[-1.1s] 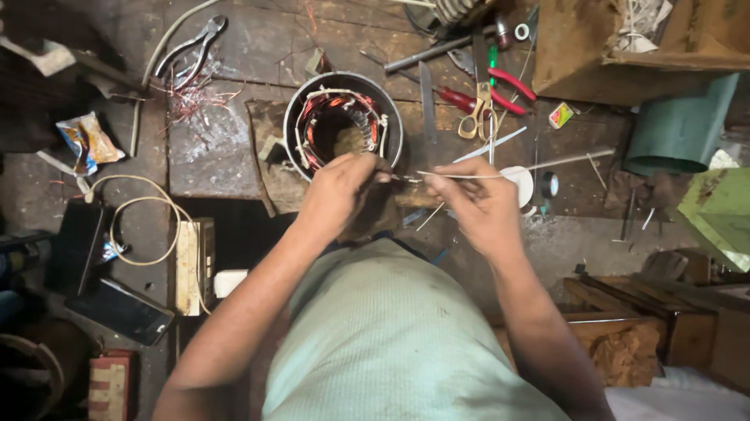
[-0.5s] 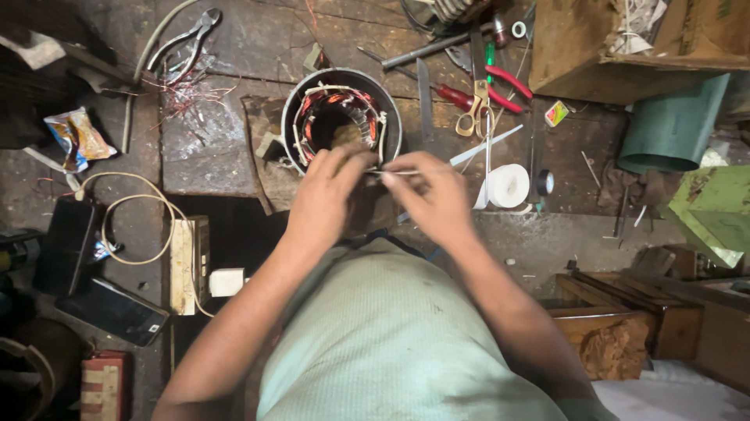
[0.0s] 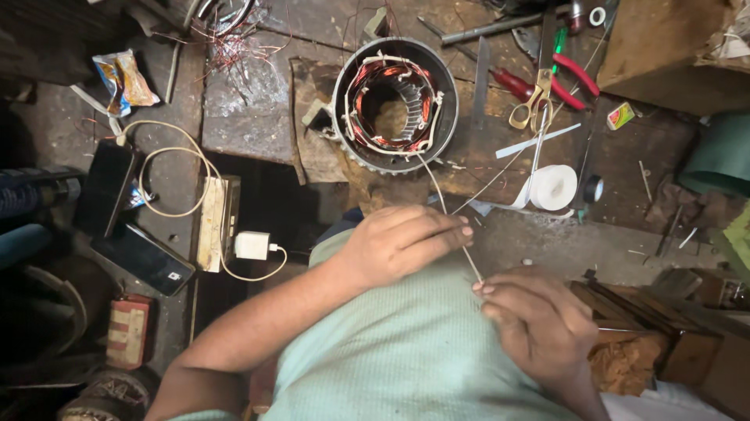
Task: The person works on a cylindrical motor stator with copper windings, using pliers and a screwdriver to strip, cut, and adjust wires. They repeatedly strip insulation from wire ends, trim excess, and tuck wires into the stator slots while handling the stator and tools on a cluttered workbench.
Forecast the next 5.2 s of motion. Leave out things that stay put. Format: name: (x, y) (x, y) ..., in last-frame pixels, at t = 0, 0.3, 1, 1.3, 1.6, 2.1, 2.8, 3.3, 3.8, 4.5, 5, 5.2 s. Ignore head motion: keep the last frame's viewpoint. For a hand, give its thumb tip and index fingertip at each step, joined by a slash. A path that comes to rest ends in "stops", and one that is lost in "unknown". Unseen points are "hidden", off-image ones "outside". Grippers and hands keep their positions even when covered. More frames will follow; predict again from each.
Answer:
thin white insulation sleeve: (450, 222) (445, 216) (314, 88) hidden hidden hidden hidden hidden hidden hidden hidden hidden
thin white insulation sleeve: (499, 174) (499, 174) (499, 174) (499, 174) (499, 174) (499, 174) (499, 174) (499, 174) (579, 177) (643, 156) (480, 146) (482, 145)
left hand: (446, 250)/(470, 231) (440, 235)/(456, 218) (352, 113)/(321, 119) (423, 158)/(413, 136) (421, 113)/(408, 99) (452, 129)/(442, 111) (425, 128)/(439, 110) (452, 140)/(442, 127) (438, 190)/(438, 196) (477, 193)/(478, 181) (491, 191)/(489, 177) (493, 191)/(491, 176)
right hand: (481, 296)/(491, 289) (504, 283)/(518, 286) (565, 207)/(574, 196) (464, 120)/(466, 107) (426, 97)/(432, 84) (542, 135)/(541, 139) (502, 144)/(500, 131) (489, 147)/(491, 139) (551, 144)/(556, 139) (625, 153)/(632, 148) (507, 165)/(502, 151) (510, 176)/(499, 156)

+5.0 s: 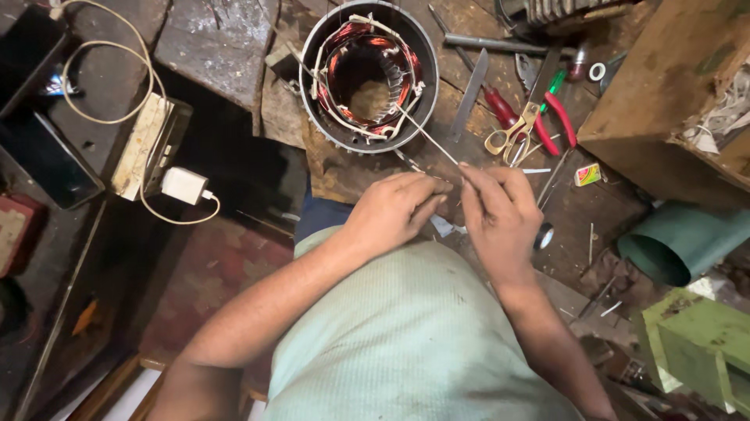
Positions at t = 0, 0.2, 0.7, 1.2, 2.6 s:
thin white insulation sleeve: (431, 140) (430, 145) (483, 152) (573, 108) (548, 162)
brass-handled scissors: (529, 115) (529, 115) (529, 115) (513, 162) (518, 110)
left hand: (441, 203)/(444, 188) (443, 203)/(445, 187) (473, 168)/(469, 154) (508, 107)/(497, 93) (498, 245)/(518, 249)
right hand: (465, 182)/(464, 165) (465, 194)/(459, 170) (490, 181)/(508, 177) (481, 193)/(482, 190) (503, 213)/(488, 204)

